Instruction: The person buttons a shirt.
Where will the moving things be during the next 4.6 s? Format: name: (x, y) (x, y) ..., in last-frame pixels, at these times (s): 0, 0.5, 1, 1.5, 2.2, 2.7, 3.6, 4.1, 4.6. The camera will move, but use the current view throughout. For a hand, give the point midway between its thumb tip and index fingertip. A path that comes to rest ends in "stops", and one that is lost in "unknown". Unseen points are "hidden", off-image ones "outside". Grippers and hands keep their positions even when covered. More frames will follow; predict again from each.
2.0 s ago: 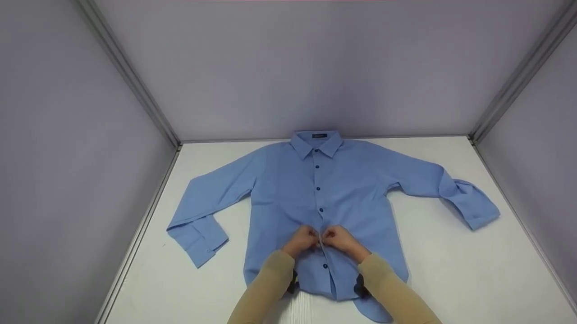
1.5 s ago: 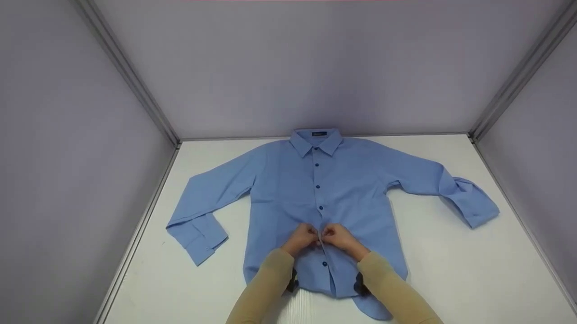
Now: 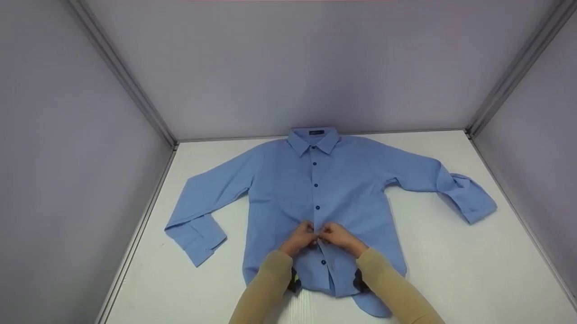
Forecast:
light blue button-up shirt: (318, 207) (318, 209) (318, 208) (318, 203) (318, 198) (319, 199) (318, 203) (319, 202) (317, 190)
left hand: (314, 233) (314, 235) (277, 260) (274, 254) (261, 261) (262, 271) (305, 280) (315, 279) (312, 252)
right hand: (319, 236) (321, 237) (362, 250) (365, 247) (370, 259) (382, 255) (352, 261) (334, 266) (330, 243)

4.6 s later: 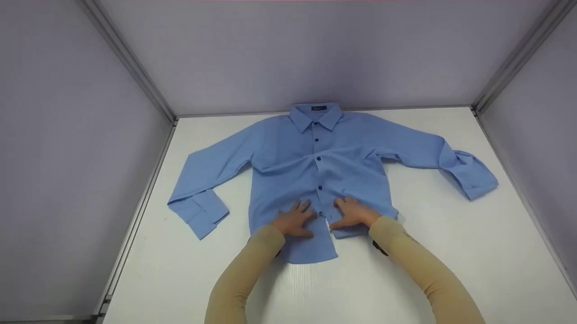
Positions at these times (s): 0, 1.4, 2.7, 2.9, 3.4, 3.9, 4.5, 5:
left hand: (313, 226) (318, 214) (316, 218) (315, 219) (318, 216) (311, 216) stops
right hand: (331, 217) (328, 218) (320, 212) (317, 212) (318, 214) (318, 217) (318, 218) (323, 219)

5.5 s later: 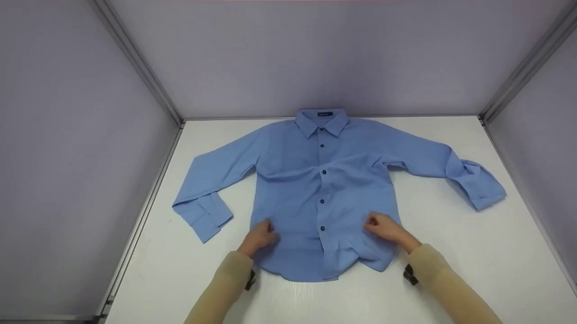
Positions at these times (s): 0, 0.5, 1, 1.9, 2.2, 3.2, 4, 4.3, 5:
light blue button-up shirt: (324, 177) (324, 179) (324, 181) (324, 184) (324, 185) (325, 189) stops
left hand: (275, 234) (259, 246) (259, 222) (254, 222) (260, 232) unknown
right hand: (365, 228) (391, 238) (385, 215) (388, 218) (393, 224) (397, 226) (391, 207) (392, 198) (393, 201)

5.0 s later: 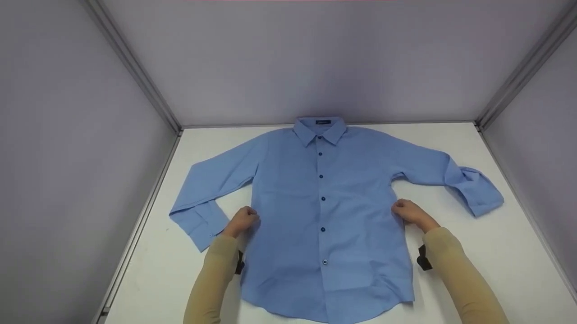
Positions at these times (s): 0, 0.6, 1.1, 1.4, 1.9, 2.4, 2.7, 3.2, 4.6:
left hand: (255, 218) (255, 230) (248, 245) (247, 259) (244, 271) (242, 283) (241, 284) (244, 278) (254, 205)
right hand: (392, 209) (391, 212) (401, 236) (401, 251) (404, 263) (408, 272) (409, 273) (407, 269) (391, 194)

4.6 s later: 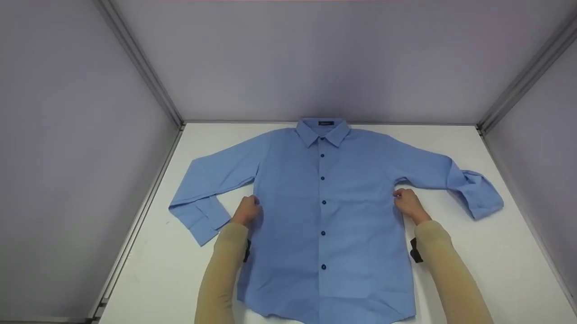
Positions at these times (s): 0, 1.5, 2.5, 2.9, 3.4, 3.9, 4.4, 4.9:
left hand: (256, 205) (264, 215) (261, 212) (258, 207) (270, 224) (267, 239) (307, 243) (291, 250)
right hand: (393, 196) (378, 213) (380, 201) (385, 200) (370, 211) (377, 228) (337, 237) (355, 239)

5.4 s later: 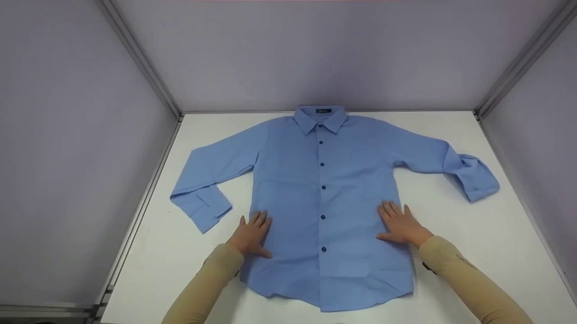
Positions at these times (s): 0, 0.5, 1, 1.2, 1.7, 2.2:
left hand: (271, 238) (307, 241) (287, 239) (277, 237) (270, 217) (308, 215)
right hand: (376, 222) (332, 236) (356, 227) (371, 223) (376, 205) (329, 209)

